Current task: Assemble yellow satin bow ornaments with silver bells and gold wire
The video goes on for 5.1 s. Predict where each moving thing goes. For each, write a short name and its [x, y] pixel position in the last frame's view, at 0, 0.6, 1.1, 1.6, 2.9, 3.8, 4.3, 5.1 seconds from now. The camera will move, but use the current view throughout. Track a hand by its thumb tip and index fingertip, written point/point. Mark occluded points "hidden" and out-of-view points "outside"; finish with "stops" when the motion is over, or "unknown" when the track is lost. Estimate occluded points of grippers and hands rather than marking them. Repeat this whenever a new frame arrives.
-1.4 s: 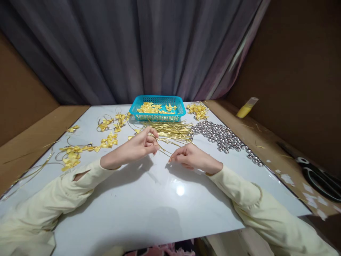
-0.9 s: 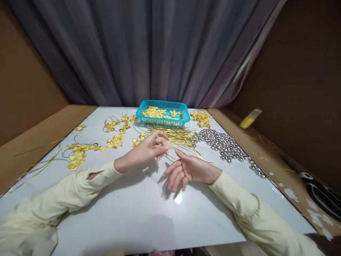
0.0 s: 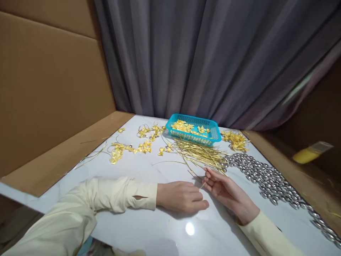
gold wire strand: [203, 186] [205, 197] [205, 196] [203, 201] [203, 213] [203, 203] [204, 212] [203, 221]
yellow satin bow: [142, 148] [142, 148] [142, 148] [140, 149] [161, 171] [184, 178] [182, 176] [181, 170]
left hand: [201, 207]/[201, 206] [134, 139]/[140, 140] [119, 145]/[122, 148] [139, 151]/[139, 149] [161, 173]/[165, 166] [176, 170]/[189, 156] [184, 172]/[185, 180] [182, 167]/[182, 174]
right hand: [207, 170]/[206, 169] [202, 172]/[202, 168] [202, 173]/[201, 170] [197, 177]/[196, 178] [188, 193]/[186, 195] [193, 179]/[188, 177] [192, 174]/[186, 179] [186, 181]/[183, 189]

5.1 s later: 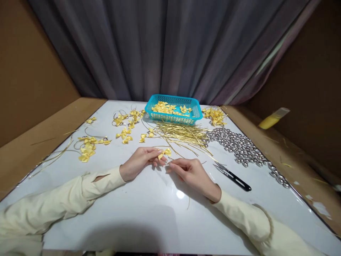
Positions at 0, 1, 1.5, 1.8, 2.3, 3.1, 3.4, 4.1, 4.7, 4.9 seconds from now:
left hand: [165, 151]/[166, 158] [166, 156]/[166, 163] [166, 157]/[164, 164] [166, 157]/[165, 165] [167, 156]/[167, 164] [168, 156]/[168, 163] [168, 158]/[168, 164] [168, 157]/[167, 164] [168, 160]/[166, 168] [168, 160]/[166, 169]
right hand: [170, 164]/[167, 172] [171, 166]/[171, 177] [172, 168]/[173, 179] [172, 167]/[175, 179] [170, 166]/[172, 179] [169, 165]/[173, 176] stops

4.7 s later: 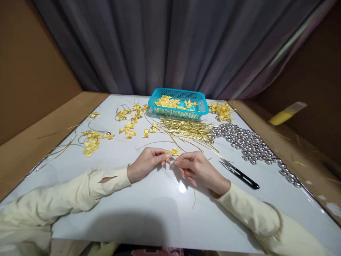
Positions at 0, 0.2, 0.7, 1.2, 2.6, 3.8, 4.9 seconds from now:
yellow satin bow: [172, 152] [172, 152] [172, 153] [171, 149] [176, 156] [179, 164] [180, 169]
left hand: [173, 156]/[171, 164] [173, 156]/[171, 165] [173, 156]/[171, 165] [172, 153]/[169, 162] [174, 157]/[178, 159] [177, 162]/[180, 164] [180, 164]/[179, 172]
right hand: [175, 163]/[177, 169] [175, 164]/[177, 170] [175, 163]/[178, 172] [180, 159]/[178, 165] [179, 159]/[185, 166] [175, 155]/[180, 165] [174, 156]/[176, 175]

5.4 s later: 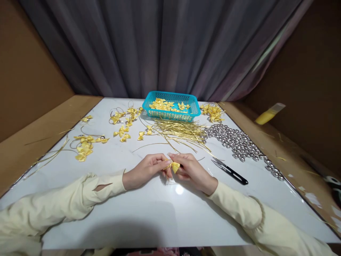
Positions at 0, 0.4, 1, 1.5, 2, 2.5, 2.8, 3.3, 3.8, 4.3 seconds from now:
gold wire strand: hidden [182, 160] [194, 149] hidden hidden hidden hidden hidden [230, 119] [204, 113]
yellow satin bow: [173, 166] [176, 177] [182, 167] [259, 185] [256, 187] [256, 188] [256, 189] [251, 185] [201, 148] [178, 138]
small silver bell: hidden hidden hidden hidden hidden hidden [239, 148] [236, 144] [274, 82] [177, 140]
left hand: [172, 162]/[169, 171] [175, 171]/[170, 179] [182, 164]/[179, 172] [258, 182]/[256, 190] [257, 184]/[255, 191] [257, 185]/[254, 191] [257, 186]/[253, 191] [250, 181]/[248, 187] [201, 146]/[200, 156] [174, 137]/[179, 144]
right hand: [169, 154]/[176, 171] [186, 139]/[197, 154] [214, 124]/[206, 133] [253, 149]/[252, 153] [251, 161]/[253, 165] [247, 160]/[250, 163] [236, 157]/[233, 153] [236, 146]/[236, 146] [293, 70]/[286, 81] unknown

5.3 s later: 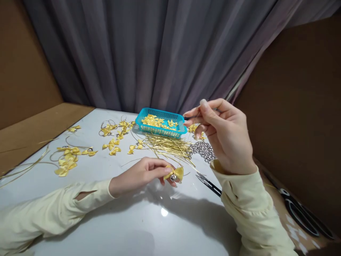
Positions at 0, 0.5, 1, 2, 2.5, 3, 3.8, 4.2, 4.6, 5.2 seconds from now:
gold wire strand: [182, 153] [185, 155] [182, 176] [183, 176] [187, 172] [181, 190] [175, 187] [175, 186] [175, 187] [170, 179]
small silver bell: [173, 177] [174, 183] [172, 184] [170, 178] [170, 179] [170, 177] [170, 177] [170, 177] [170, 179] [167, 177]
left hand: [174, 169]/[179, 179] [177, 183]/[178, 179] [175, 181]/[177, 184] [174, 171]/[176, 181] [173, 171]/[176, 182] [173, 168]/[172, 175] [173, 169]/[172, 175] [173, 169]/[171, 173] [173, 171]/[170, 174] [168, 171]/[165, 172]
right hand: [205, 99]/[203, 113] [200, 104]/[201, 114] [185, 179]/[191, 187] [182, 161]/[183, 167] [208, 153]/[204, 149] [187, 177]/[183, 184] [183, 178]/[185, 195] [182, 178]/[185, 196] [182, 179]/[183, 196] [176, 180]/[174, 193]

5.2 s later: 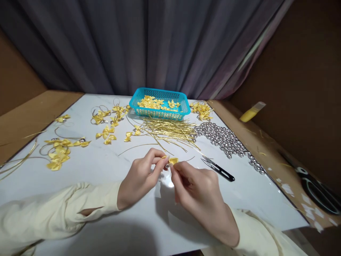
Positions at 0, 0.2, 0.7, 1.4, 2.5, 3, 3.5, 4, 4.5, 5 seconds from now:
gold wire strand: [170, 169] [170, 169] [171, 173] [169, 171] hidden hidden hidden [166, 176] [177, 179] [172, 173]
yellow satin bow: [170, 160] [170, 160] [170, 158] [169, 159] [169, 173] [171, 175] [171, 160] [176, 164] [179, 173] [176, 168]
small silver bell: [166, 166] [166, 166] [166, 165] [165, 166] hidden [164, 188] [166, 182] [160, 183] [168, 191] hidden
left hand: [167, 160]/[165, 161] [168, 160]/[165, 160] [167, 157]/[165, 157] [165, 162]/[165, 160] [162, 183]/[174, 173] [162, 184]/[171, 177] [160, 163]/[171, 159] [166, 164]/[171, 162] [169, 169]/[173, 172] [170, 164]/[169, 168]
right hand: [177, 171]/[175, 185] [176, 170]/[174, 185] [177, 167]/[178, 184] [174, 170]/[174, 184] [169, 185]/[163, 188] [171, 184]/[166, 197] [172, 174]/[168, 177] [180, 148]/[181, 170] [169, 155]/[173, 173] [174, 145]/[182, 166]

